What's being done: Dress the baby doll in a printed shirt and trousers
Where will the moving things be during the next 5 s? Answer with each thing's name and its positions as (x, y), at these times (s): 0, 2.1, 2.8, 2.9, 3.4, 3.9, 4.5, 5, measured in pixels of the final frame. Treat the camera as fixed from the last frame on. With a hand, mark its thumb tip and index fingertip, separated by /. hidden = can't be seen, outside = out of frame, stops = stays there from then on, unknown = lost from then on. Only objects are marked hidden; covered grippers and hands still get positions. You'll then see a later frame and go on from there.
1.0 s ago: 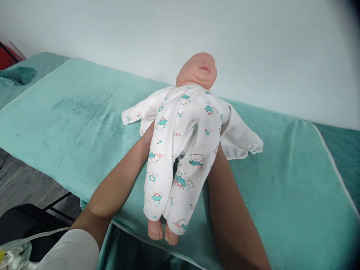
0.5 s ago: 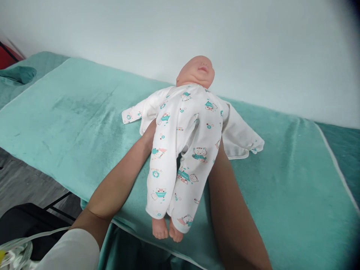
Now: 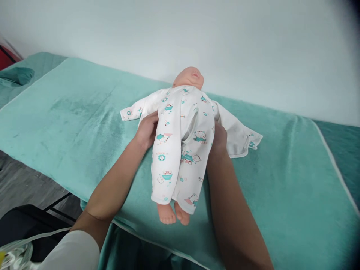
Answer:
baby doll in printed trousers: (183, 124) (185, 134) stops
white printed baby shirt: (187, 103) (188, 115) (186, 116) (185, 115) (186, 119) (190, 124) (192, 128) (191, 127)
left hand: (167, 117)/(173, 112) (151, 142)/(151, 150) (136, 136)/(137, 130) (140, 134)/(137, 128) (142, 134)/(139, 134) (141, 135)/(136, 132) (172, 156)/(174, 152) (165, 157)/(166, 159)
right hand: (205, 116)/(194, 114) (185, 158)/(186, 148) (232, 150)/(237, 144) (230, 151)/(242, 146) (224, 150)/(226, 150) (220, 156)/(213, 153) (226, 151)/(220, 148) (224, 147)/(219, 140)

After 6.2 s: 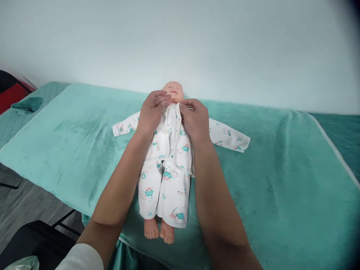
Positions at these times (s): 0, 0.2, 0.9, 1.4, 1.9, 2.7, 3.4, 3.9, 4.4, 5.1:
left hand: (163, 105)/(167, 95) (162, 101)/(167, 97) (163, 103)/(165, 104) (168, 100)/(169, 102) (169, 103)/(171, 104) (171, 104)/(169, 99) (161, 111)/(164, 112) (163, 121)/(166, 119) (164, 124)/(163, 124) (166, 119)/(166, 121)
right hand: (180, 105)/(179, 104) (174, 105)/(177, 108) (175, 111)/(177, 112) (178, 96)/(175, 102) (172, 102)/(173, 104) (168, 112)/(171, 106) (169, 120)/(173, 118) (172, 127)/(175, 129) (171, 119)/(174, 123) (169, 119)/(171, 122)

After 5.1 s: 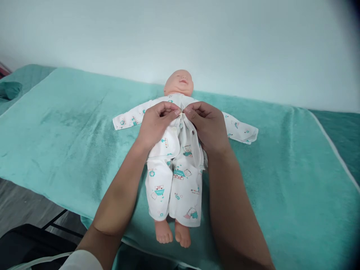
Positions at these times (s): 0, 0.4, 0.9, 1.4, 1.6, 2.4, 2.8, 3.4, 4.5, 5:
left hand: (181, 111)/(179, 113) (179, 111)/(180, 112) (179, 115)/(179, 113) (177, 116)/(178, 113) (177, 116)/(179, 111) (177, 119)/(178, 108) (174, 121)/(178, 110) (173, 123)/(179, 114) (174, 117)/(174, 110) (172, 120)/(173, 112)
right hand: (183, 110)/(184, 114) (183, 110)/(185, 114) (182, 110)/(184, 115) (182, 117)/(181, 115) (181, 118)/(181, 115) (180, 126)/(175, 115) (185, 120)/(181, 109) (184, 120)/(179, 110) (182, 115)/(188, 116) (179, 118)/(187, 119)

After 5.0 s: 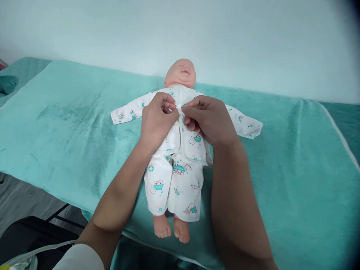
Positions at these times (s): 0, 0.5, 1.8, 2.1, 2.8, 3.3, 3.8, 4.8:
left hand: (172, 113)/(173, 104) (173, 114)/(179, 107) (180, 130)/(178, 129) (180, 131)/(177, 127) (187, 130)/(178, 128) (187, 130)/(179, 126) (186, 130)/(182, 115) (186, 132)/(178, 125)
right hand: (179, 110)/(187, 111) (178, 112)/(186, 108) (183, 124)/(185, 129) (185, 125)/(187, 130) (183, 124)/(186, 133) (181, 128)/(184, 130) (174, 135)/(182, 130) (171, 134)/(183, 130)

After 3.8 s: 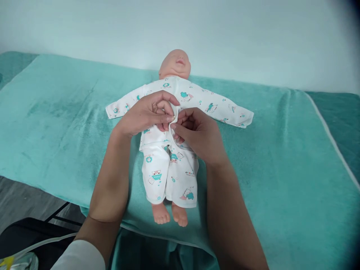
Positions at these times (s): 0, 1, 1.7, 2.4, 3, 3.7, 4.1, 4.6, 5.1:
left hand: (181, 119)/(176, 106) (181, 122)/(173, 116) (169, 122)/(170, 113) (172, 121)/(169, 114) (168, 97)/(170, 98) (155, 86)/(159, 87) (146, 87)/(148, 89) (153, 89)/(154, 89) (145, 100)/(146, 88)
right hand: (170, 126)/(177, 121) (167, 125)/(178, 120) (169, 128)/(179, 120) (173, 122)/(181, 116) (192, 110)/(195, 113) (171, 142)/(157, 140) (160, 141)/(155, 150) (196, 110)/(188, 106) (189, 108)/(191, 95)

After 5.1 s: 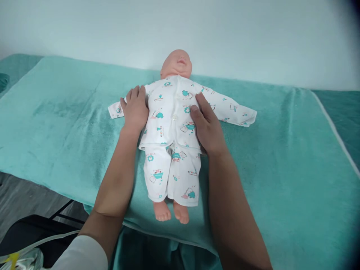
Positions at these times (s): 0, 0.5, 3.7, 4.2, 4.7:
left hand: (147, 100)/(148, 87) (119, 118)/(115, 102) (115, 104)/(109, 91) (108, 106)/(106, 95) (108, 108)/(105, 96)
right hand: (191, 107)/(193, 94) (215, 117)/(229, 103) unknown

